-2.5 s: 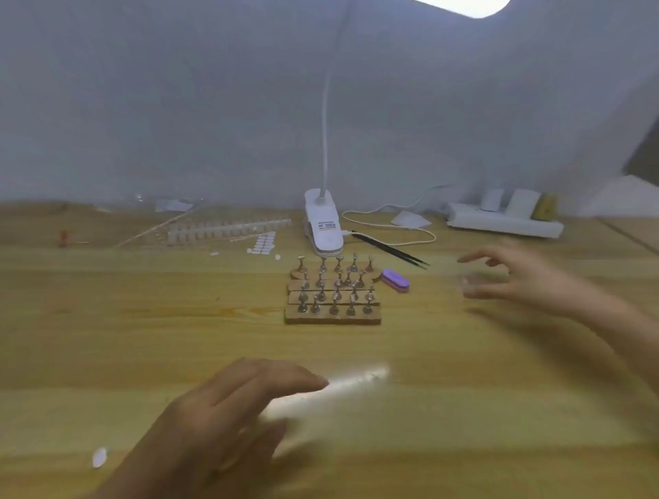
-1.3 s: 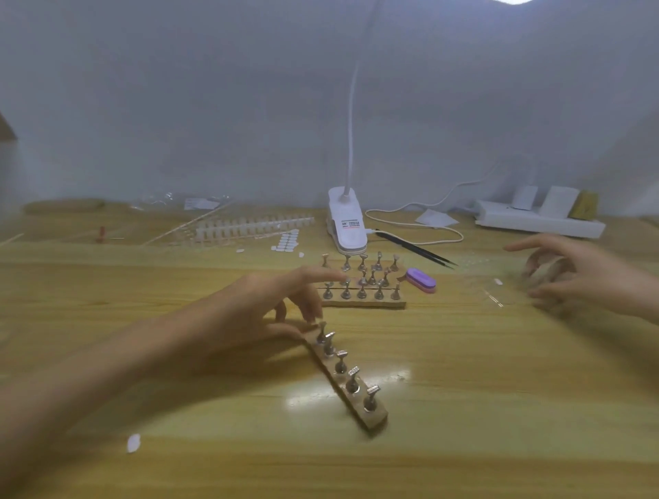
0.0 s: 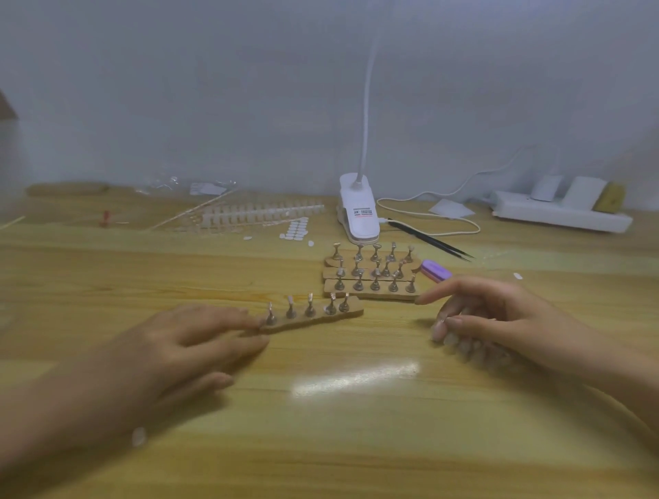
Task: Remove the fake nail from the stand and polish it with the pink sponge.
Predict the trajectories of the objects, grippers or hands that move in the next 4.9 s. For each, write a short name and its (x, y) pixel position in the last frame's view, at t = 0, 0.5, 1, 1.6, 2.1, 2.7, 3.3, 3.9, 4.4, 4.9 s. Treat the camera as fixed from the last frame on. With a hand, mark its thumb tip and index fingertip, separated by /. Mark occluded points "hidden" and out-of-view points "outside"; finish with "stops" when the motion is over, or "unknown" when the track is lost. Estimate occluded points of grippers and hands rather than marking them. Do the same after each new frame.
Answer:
strip of clear fake nail tips: (474, 345) (487, 331) (482, 325) (448, 334) (417, 321) (382, 329) (391, 354) (430, 278) (509, 245) hidden
single clear fake nail: hidden hidden hidden hidden hidden hidden (366, 349) (356, 282) stops
right hand: (445, 317)/(421, 302) (469, 300)/(443, 285) (465, 287)/(440, 266) (447, 299)/(420, 287) (414, 285)/(390, 248) (380, 343)/(413, 228) (381, 339)/(386, 253) (428, 265)/(432, 243) (512, 233)/(508, 223) (430, 281)/(431, 265)

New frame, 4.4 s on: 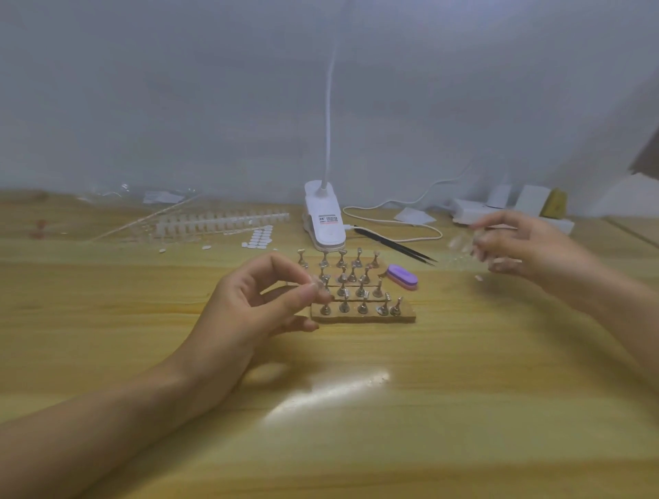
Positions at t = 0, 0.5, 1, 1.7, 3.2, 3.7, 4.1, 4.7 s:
pink and purple buffing sponge: (402, 276) (403, 276) (350, 321) (356, 311) (362, 307) (362, 307) (346, 330) (353, 325)
strip of clear fake nail tips: (468, 247) hidden hidden (465, 313) stops
single clear fake nail: (319, 286) (321, 287) (334, 299) (341, 312) stops
left hand: (323, 290)/(309, 291) (320, 291)/(315, 290) (337, 304)/(327, 308) (340, 317)/(338, 317) stops
right hand: (471, 236)/(467, 226) (397, 286)/(396, 269) (343, 305)/(339, 313) (348, 315)/(341, 303) (353, 324)/(364, 310) (356, 318)/(363, 308) (344, 329)/(357, 318) (347, 325)/(362, 316)

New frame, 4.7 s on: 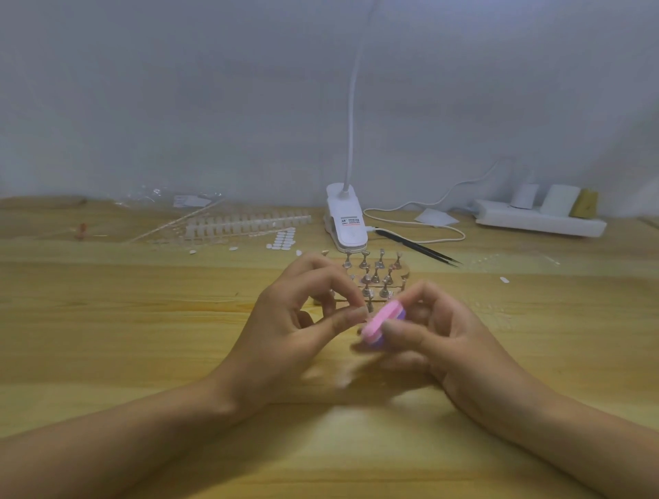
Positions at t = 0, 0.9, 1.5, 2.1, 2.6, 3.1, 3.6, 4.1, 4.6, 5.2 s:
pink and purple buffing sponge: (383, 323) (377, 333) (395, 315) (377, 342) (381, 335) (380, 347) (376, 348) (390, 324) (386, 327) (380, 343)
single clear fake nail: (368, 311) (370, 317) (379, 326) (371, 314) (368, 308) (371, 314) (374, 316) stops
left hand: (372, 314)/(363, 317) (379, 318)/(367, 322) (382, 324)/(372, 328) (376, 316)/(365, 318) (375, 311)/(363, 314) (377, 315)/(369, 319) (379, 316)/(369, 316) (380, 321)/(372, 323) stops
right hand: (374, 324)/(389, 316) (371, 329)/(383, 324) (384, 315)/(394, 310) (371, 331)/(380, 327) (376, 323)/(383, 321) (371, 334)/(383, 327) (370, 331)/(383, 325) (386, 312)/(396, 312) (381, 315)/(389, 317) (381, 320)/(391, 323)

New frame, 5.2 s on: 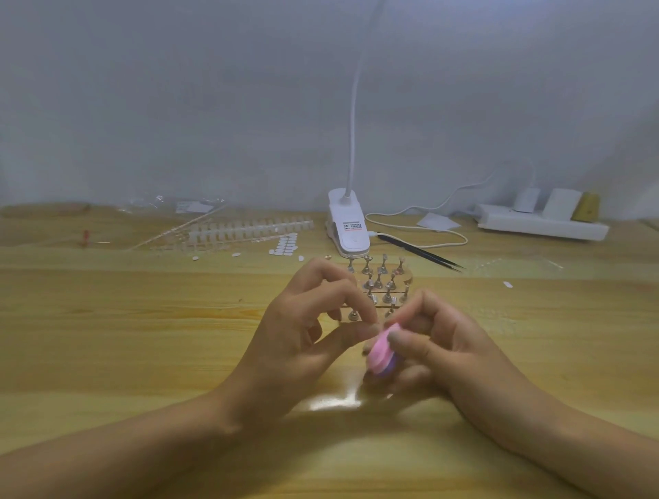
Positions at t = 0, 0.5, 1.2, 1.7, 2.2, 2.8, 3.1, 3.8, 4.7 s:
pink and purple buffing sponge: (384, 350) (382, 348) (402, 318) (397, 328) (396, 336) (388, 360) (397, 337) (394, 343) (401, 327)
single clear fake nail: (380, 326) (378, 323) (380, 327) (380, 329) (381, 333) (382, 338) (384, 340) (384, 341) (375, 313)
left hand: (384, 327)/(376, 329) (381, 323)/(374, 325) (385, 327)/(376, 329) (382, 329)/(375, 331) (384, 332)/(376, 333) (386, 339)/(376, 339) (383, 341)/(375, 340) (389, 343)/(377, 342) (373, 316)/(367, 322)
right hand: (385, 327)/(395, 329) (385, 328)/(397, 325) (405, 315)/(398, 269) (396, 319)/(388, 271) (395, 325)/(391, 254) (381, 334)/(375, 272) (391, 325)/(389, 262) (384, 320)/(382, 270) (408, 306)/(390, 276)

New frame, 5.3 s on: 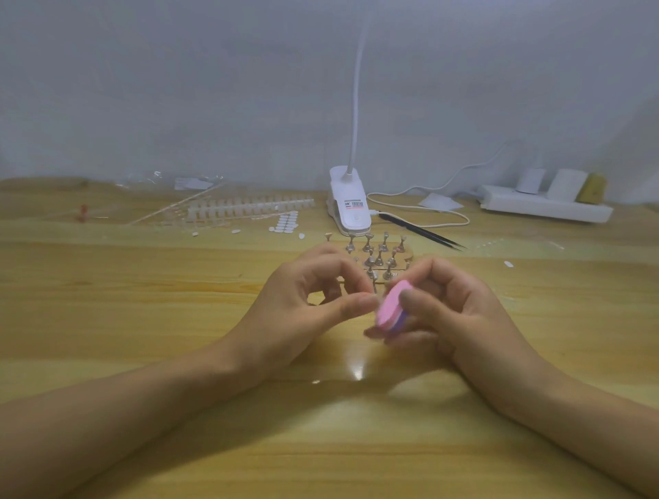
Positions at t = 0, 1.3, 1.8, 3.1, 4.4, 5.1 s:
pink and purple buffing sponge: (393, 307) (385, 341) (395, 321) (394, 317) (397, 311) (388, 329)
single clear fake nail: (378, 299) (380, 309) (391, 330) (381, 308) (387, 324) (374, 304)
left hand: (381, 304)/(372, 307) (384, 306)/(369, 310) (387, 317)/(377, 319) (386, 309)/(375, 310) (393, 323)/(381, 317) (378, 301)/(365, 310)
right hand: (387, 289)/(398, 295) (384, 314)/(400, 307) (393, 306)/(407, 299) (391, 296)/(411, 291) (397, 290)/(405, 288) (381, 325)/(398, 307)

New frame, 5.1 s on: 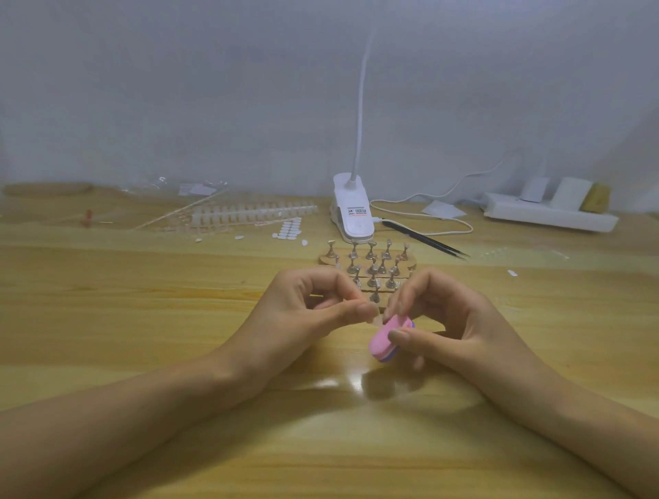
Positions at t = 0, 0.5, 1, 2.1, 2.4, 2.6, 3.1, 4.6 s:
pink and purple buffing sponge: (390, 339) (370, 357) stops
single clear fake nail: (377, 314) (379, 314) (364, 265) (354, 287) (355, 289) (358, 288) (355, 290) (348, 288)
left hand: (381, 311)/(368, 320) (393, 330)/(378, 328) (354, 299)/(347, 257) (360, 297)/(356, 241) (358, 296)/(356, 243) (363, 296)/(355, 245) (362, 295)/(355, 247) (337, 315)/(331, 271)
right hand: (384, 335)/(401, 317) (378, 346)/(379, 315) (361, 277)/(362, 263) (353, 293)/(351, 280) (352, 295)/(350, 280) (371, 283)/(366, 229) (362, 286)/(354, 227) (425, 312)/(437, 275)

